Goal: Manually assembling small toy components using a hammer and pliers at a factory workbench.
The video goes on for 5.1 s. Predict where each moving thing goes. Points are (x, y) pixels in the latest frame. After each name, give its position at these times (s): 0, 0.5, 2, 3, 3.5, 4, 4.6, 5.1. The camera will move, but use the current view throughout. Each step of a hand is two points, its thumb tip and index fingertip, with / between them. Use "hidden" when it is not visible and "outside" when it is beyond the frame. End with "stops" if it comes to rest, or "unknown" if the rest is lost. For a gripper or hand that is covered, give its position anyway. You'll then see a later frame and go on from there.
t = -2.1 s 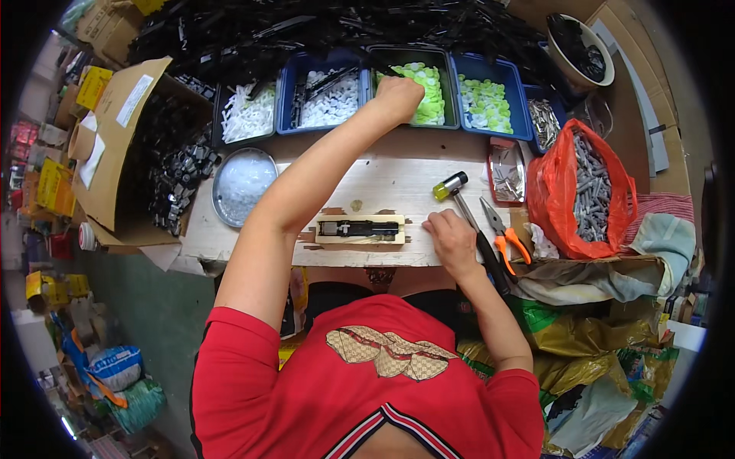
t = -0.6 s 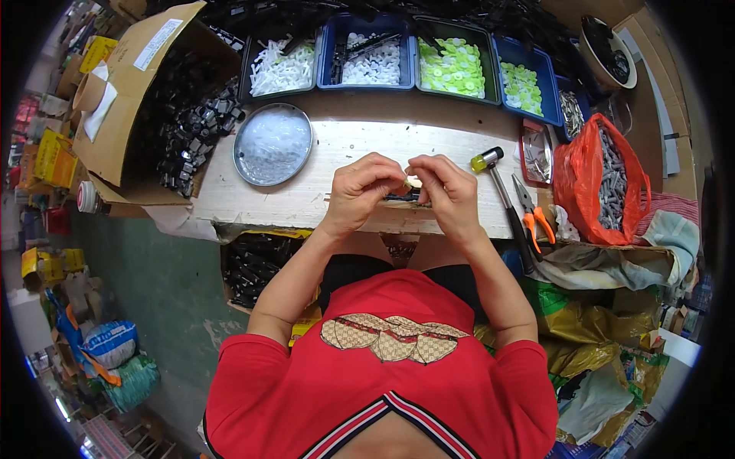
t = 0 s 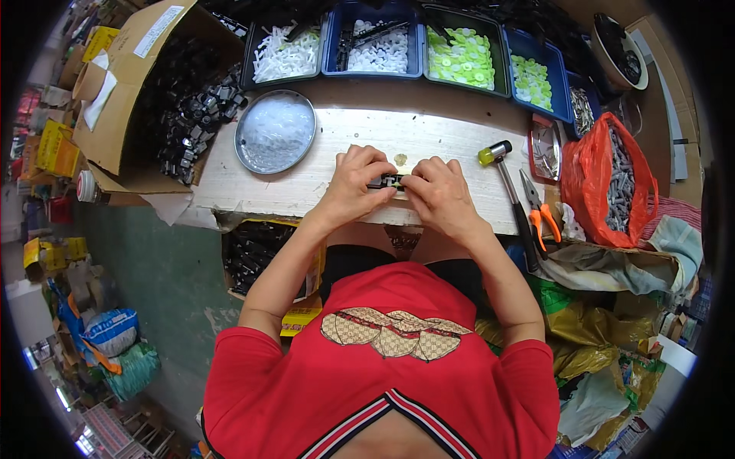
small white plastic gear: hidden hidden (447, 154) (420, 163) (413, 172) hidden hidden hidden
thin metal pin: hidden hidden (461, 148) (423, 165) (414, 169) hidden hidden hidden
left hand: (389, 192)/(393, 172) (462, 146)/(461, 134) (442, 157)/(445, 148) (412, 170)/(415, 163) (410, 184)/(407, 170) (398, 190)/(395, 183) (398, 188)/(395, 185) (385, 179)/(379, 167)
right hand: (412, 193)/(410, 185) (504, 162)/(504, 155) (474, 147)/(466, 143) (436, 173)/(434, 165) (425, 180)/(426, 175) (416, 190)/(416, 186) (411, 192)/(412, 189) (546, 151)/(542, 140)

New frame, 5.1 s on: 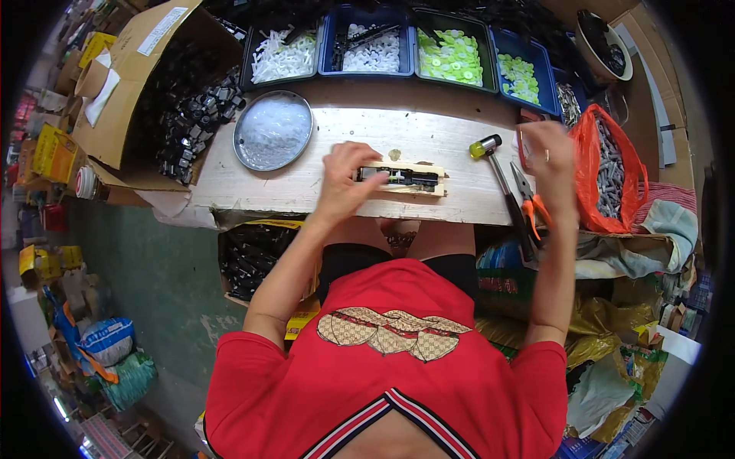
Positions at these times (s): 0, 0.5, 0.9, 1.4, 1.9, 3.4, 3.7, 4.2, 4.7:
small white plastic lever: hidden hidden hidden (268, 30) hidden (378, 170) (385, 176) hidden hidden
gray plastic rod: hidden hidden hidden hidden hidden (396, 168) (404, 174) (427, 180) (417, 177)
left hand: (380, 173)/(375, 162) (303, 65)/(292, 58) (297, 62)/(292, 57) (274, 30)/(272, 30) (266, 133)/(264, 126) (378, 154)/(382, 154) (386, 160)/(392, 161) (394, 183)/(393, 167) (397, 184)/(398, 166)
right hand: (536, 142)/(531, 131) (599, 186)/(605, 176) (601, 188)/(603, 183) (594, 182)/(596, 179) (602, 189)/(600, 181) (417, 181)/(411, 165) (423, 188)/(411, 171) (441, 188)/(442, 179) (431, 186)/(431, 175)

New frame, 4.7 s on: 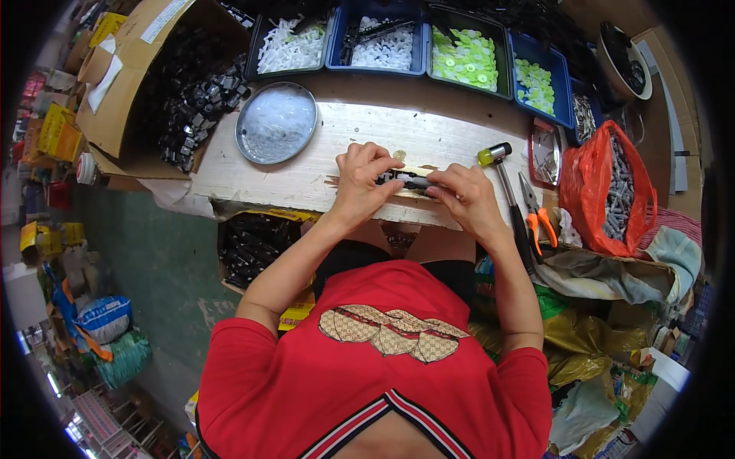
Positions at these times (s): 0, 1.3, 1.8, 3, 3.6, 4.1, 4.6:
yellow-faced mallet with black handle: (511, 200) (511, 200) (511, 200) (511, 200) (511, 200) (505, 190) (448, 202)
left hand: (397, 187)/(400, 169) (396, 187)/(394, 184) (391, 192)/(390, 188) (369, 184)/(386, 169) (368, 185)/(387, 168) (361, 186)/(395, 176) (363, 184)/(402, 179)
right hand: (432, 192)/(433, 180) (431, 185)/(447, 174) (513, 8)/(526, 16) (484, 182)/(487, 171) (492, 186)/(496, 179) (504, 191)/(510, 177) (456, 212)/(459, 199)

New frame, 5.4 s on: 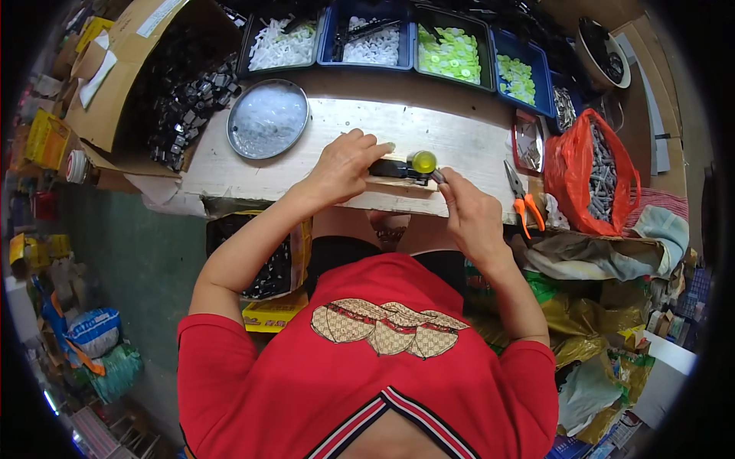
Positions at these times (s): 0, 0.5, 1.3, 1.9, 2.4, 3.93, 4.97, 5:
yellow-faced mallet with black handle: (441, 182) (383, 175) (475, 193) stops
orange-handled pliers: (521, 199) (521, 199) (523, 200) (513, 197) (451, 194) (441, 225) (525, 196) (527, 194)
black plastic toy body: (393, 171) (393, 171) (398, 155) (375, 181) (385, 174) (369, 239) hidden hidden
black plastic toy cover: (392, 168) (392, 168) (400, 152) (378, 178) (387, 172) (371, 237) hidden hidden
left hand: (363, 170)/(391, 148) (338, 178)/(315, 130) (388, 164)/(401, 136) (389, 151)/(395, 141) (401, 172)/(400, 157) (383, 211)/(395, 222) (288, 254)/(288, 242) (280, 260)/(281, 248)
right hand: (443, 190)/(446, 174) (389, 178)/(391, 168) (508, 204)/(520, 187) (507, 220)/(511, 201) (455, 225)/(452, 200) (457, 242)/(444, 220) (520, 207)/(531, 194) (522, 204)/(534, 193)

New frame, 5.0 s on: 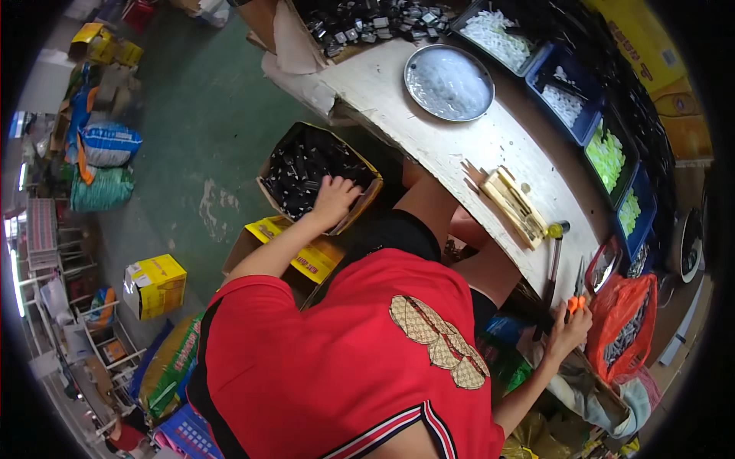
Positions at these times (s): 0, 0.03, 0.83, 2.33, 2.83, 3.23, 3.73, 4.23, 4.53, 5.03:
small shiny square toy part: hidden hidden hidden hidden hidden (428, 44) (444, 47) (489, 120) (518, 166) (523, 215)
left hand: (354, 203)/(362, 192) (342, 203)/(350, 193) (306, 198)/(306, 183) (394, 49)/(398, 45) (410, 51)/(432, 50) (413, 53)/(426, 49) (439, 56)/(445, 43) (476, 122)/(492, 110) (505, 167)/(522, 157) (514, 220)/(527, 208)
right hand: (564, 303)/(577, 300) (566, 302)/(579, 300) (571, 303)/(582, 303) (488, 221)/(512, 190) (480, 213)/(499, 182) unknown

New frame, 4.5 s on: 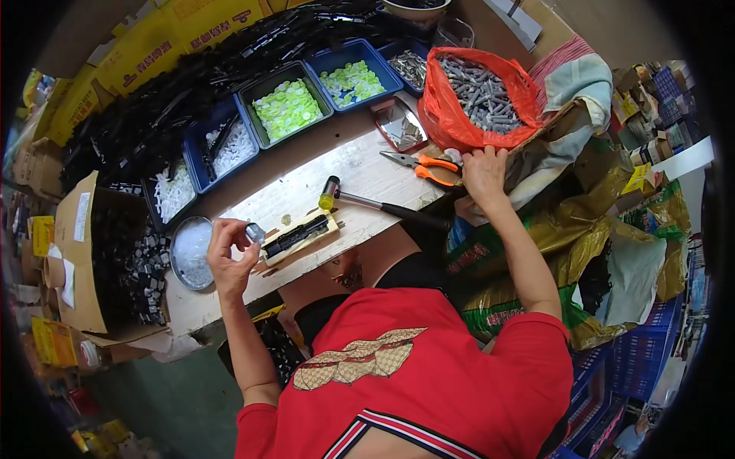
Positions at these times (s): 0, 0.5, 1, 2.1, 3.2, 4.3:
crumpled white cloth: (455, 157) (437, 170) (306, 257) (325, 272) (314, 269) (336, 233)
small shiny square toy part: (255, 233) (294, 242) hidden (314, 270) (307, 275) (269, 246)
left hand: (254, 245)/(247, 229) (296, 252)/(289, 237) (327, 261)/(307, 247) (327, 275)/(310, 260) (310, 279)/(296, 263) (262, 241)/(261, 245)
right hand: (468, 163)/(470, 161) (465, 127)/(461, 132) (327, 256)/(329, 252) (323, 254)/(319, 261) (324, 255)/(311, 251) (349, 218)/(340, 209)

